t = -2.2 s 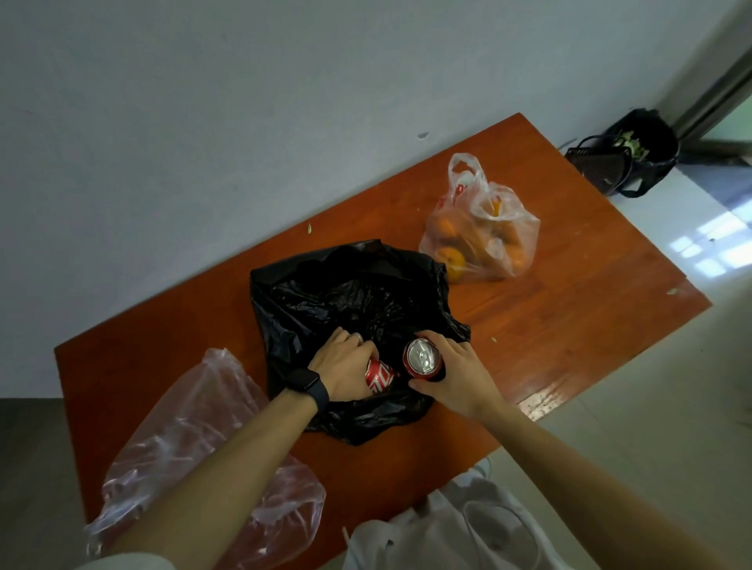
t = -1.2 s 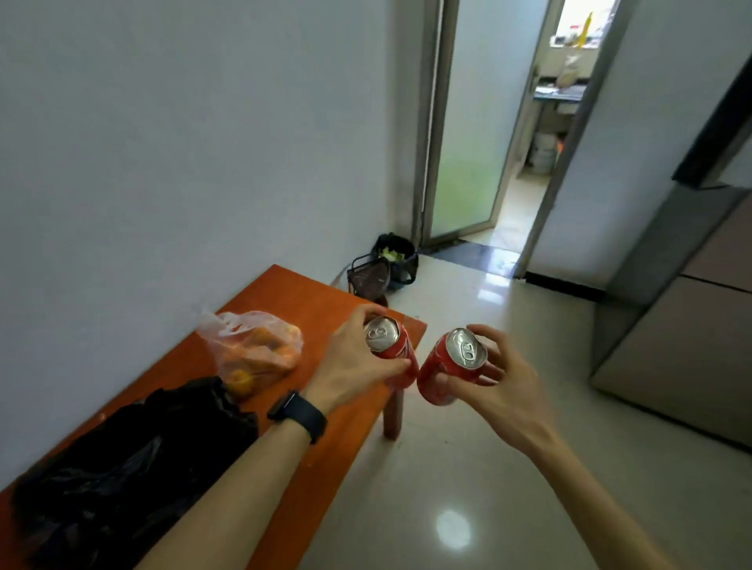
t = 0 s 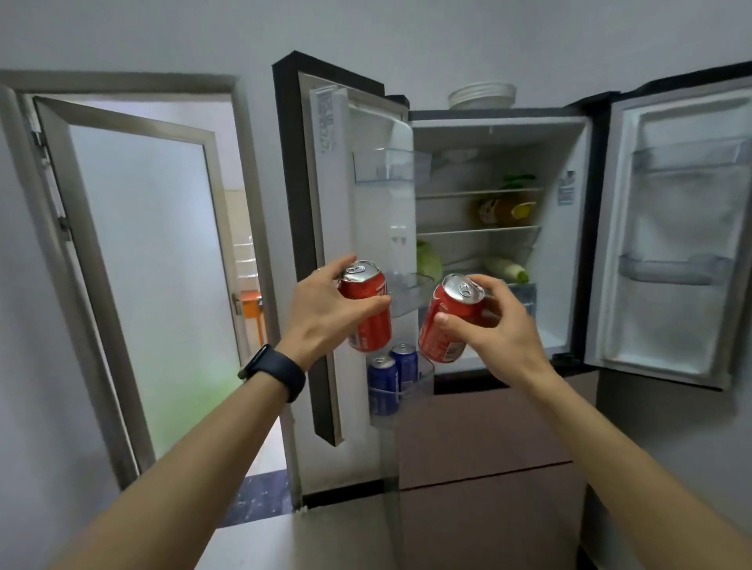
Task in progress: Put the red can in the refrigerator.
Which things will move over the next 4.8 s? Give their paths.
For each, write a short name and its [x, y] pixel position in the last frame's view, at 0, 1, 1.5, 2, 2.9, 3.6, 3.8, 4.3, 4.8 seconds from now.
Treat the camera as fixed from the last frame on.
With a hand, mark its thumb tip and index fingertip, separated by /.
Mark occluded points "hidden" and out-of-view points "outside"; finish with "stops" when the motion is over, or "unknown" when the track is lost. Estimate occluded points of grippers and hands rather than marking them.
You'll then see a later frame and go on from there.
red cola can: [365, 306] [373, 275] [366, 272] [373, 272] [375, 281] stops
red cola can: [450, 319] [401, 271] [392, 269] [394, 270] [401, 273] stops
left hand: [388, 300]/[354, 254] [401, 266]/[365, 247] [385, 278]/[355, 241] [395, 284]/[362, 237] outside unknown
right hand: [440, 318]/[463, 279] [406, 265]/[408, 239] [399, 280]/[408, 257] [404, 272]/[407, 266] outside unknown

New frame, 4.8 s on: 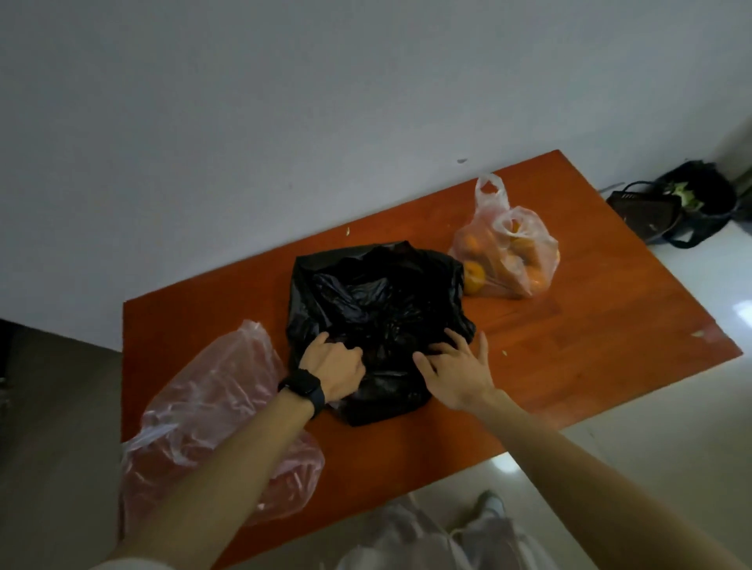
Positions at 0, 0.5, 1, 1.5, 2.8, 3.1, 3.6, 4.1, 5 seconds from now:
red cola can: hidden [313, 339] [311, 355] [310, 371] [675, 345] outside hidden hidden hidden
red cola can: hidden [343, 369] [339, 367] [336, 369] outside hidden hidden hidden hidden
black plastic bag: [378, 329] [349, 340] [358, 328] [342, 322] stops
left hand: [361, 358]/[357, 349] [287, 345]/[274, 313] [314, 333]/[331, 326] [306, 350]/[327, 346] [710, 387]/[713, 289] unknown
right hand: [416, 351]/[418, 369] [388, 383]/[397, 364] [342, 379]/[352, 353] [333, 390]/[357, 364] outside unknown

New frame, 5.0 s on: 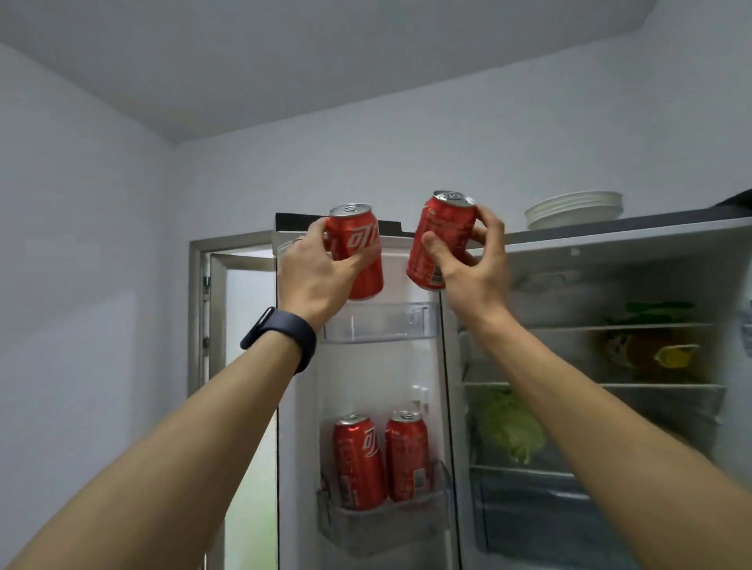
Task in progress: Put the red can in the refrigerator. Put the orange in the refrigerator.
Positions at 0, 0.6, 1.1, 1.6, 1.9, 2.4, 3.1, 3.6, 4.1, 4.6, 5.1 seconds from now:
red cola can: [355, 251] [358, 294] [355, 297] [358, 297] stops
red cola can: [441, 241] [399, 292] [396, 291] [397, 291] [397, 298] stops
left hand: [379, 241]/[347, 224] [373, 288]/[363, 284] [370, 301]/[351, 281] [378, 290]/[350, 275] [374, 298]/[355, 281] outside unknown
right hand: [428, 232]/[468, 206] [397, 285]/[415, 263] [386, 300]/[409, 298] [423, 281]/[420, 302] [418, 302]/[413, 296] outside unknown

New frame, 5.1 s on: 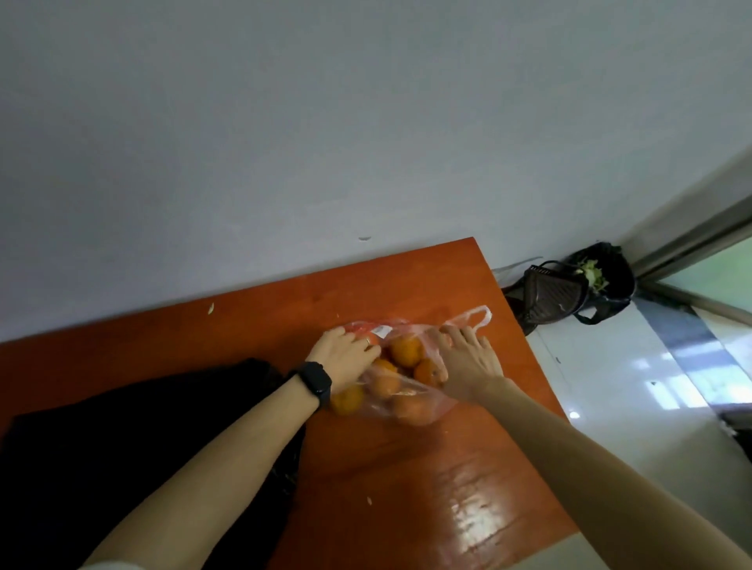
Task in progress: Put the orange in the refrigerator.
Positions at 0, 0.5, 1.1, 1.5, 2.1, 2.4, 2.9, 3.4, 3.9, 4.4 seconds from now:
small bright orange: [369, 344] [354, 338] [364, 349] [368, 331] [601, 444] outside hidden hidden hidden hidden
large dull orange: [405, 349] [405, 349] [403, 344] [409, 342] [706, 532] outside hidden hidden hidden hidden
left hand: [363, 362]/[372, 347] [344, 354]/[357, 312] [365, 361]/[373, 321] [380, 351]/[368, 313] [628, 506]/[635, 430] outside unknown
right hand: [435, 375]/[434, 329] [429, 384]/[420, 331] [413, 363]/[407, 324] [409, 357]/[417, 317] [676, 565]/outside outside unknown

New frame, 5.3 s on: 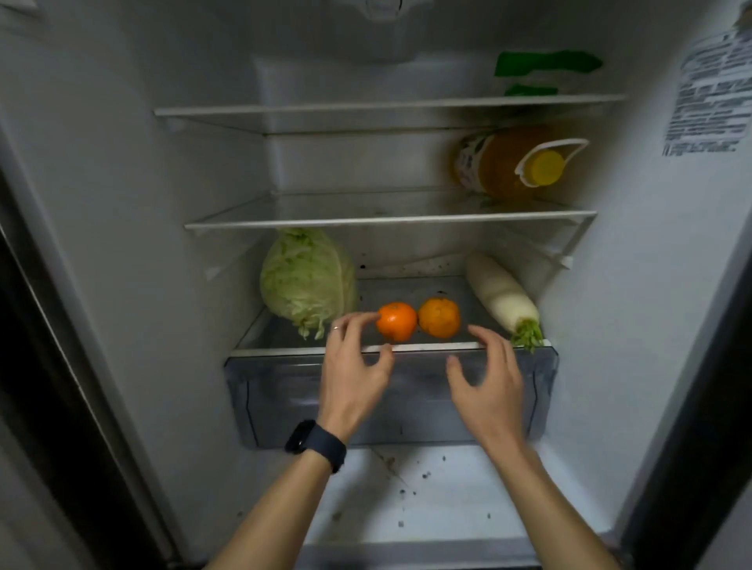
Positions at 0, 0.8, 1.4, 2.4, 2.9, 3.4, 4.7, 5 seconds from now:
small bright orange: [396, 321] [396, 321] [396, 321] [396, 321] [396, 321] [398, 314] [317, 402] [317, 404]
large dull orange: [439, 316] [439, 316] [439, 316] [439, 316] [437, 316] [442, 313] [346, 400] [348, 399]
clear refrigerator drawer: [394, 397] [394, 397] [407, 494] [394, 530] stops
left hand: [388, 348]/[381, 317] [337, 360]/[344, 368] [318, 449]/[331, 460] [329, 511]/[328, 538] [378, 337]/[368, 317] [409, 330]/[392, 293] [320, 420]/[312, 393] [318, 428]/[313, 389]
right hand: [451, 358]/[468, 327] [459, 355]/[456, 362] [501, 445]/[490, 448] [518, 542]/[519, 565] [426, 340]/[445, 314] [423, 324]/[450, 295] [342, 418]/[351, 375] [341, 422]/[365, 363]

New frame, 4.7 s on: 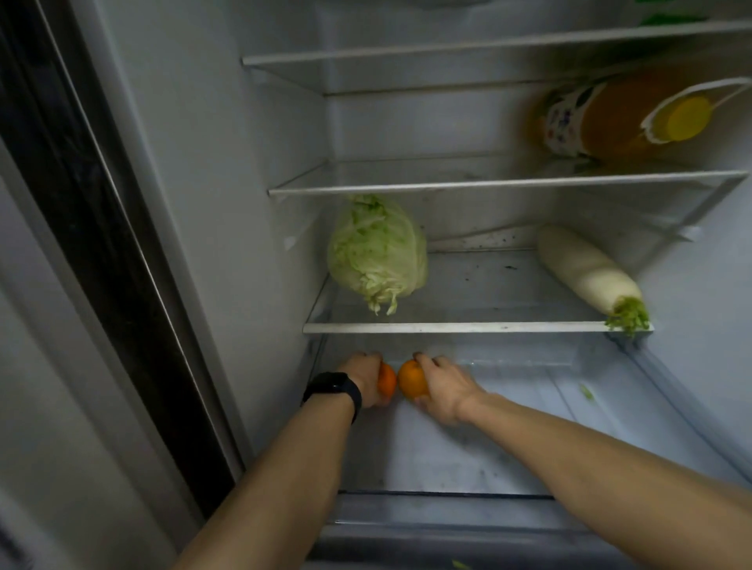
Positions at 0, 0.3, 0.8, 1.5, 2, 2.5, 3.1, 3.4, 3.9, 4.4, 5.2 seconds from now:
left hand: [389, 397]/[377, 370] [387, 406]/[377, 365] [402, 398]/[377, 354] unknown
right hand: [412, 397]/[418, 353] [412, 400]/[432, 341] [473, 394]/[459, 371] unknown

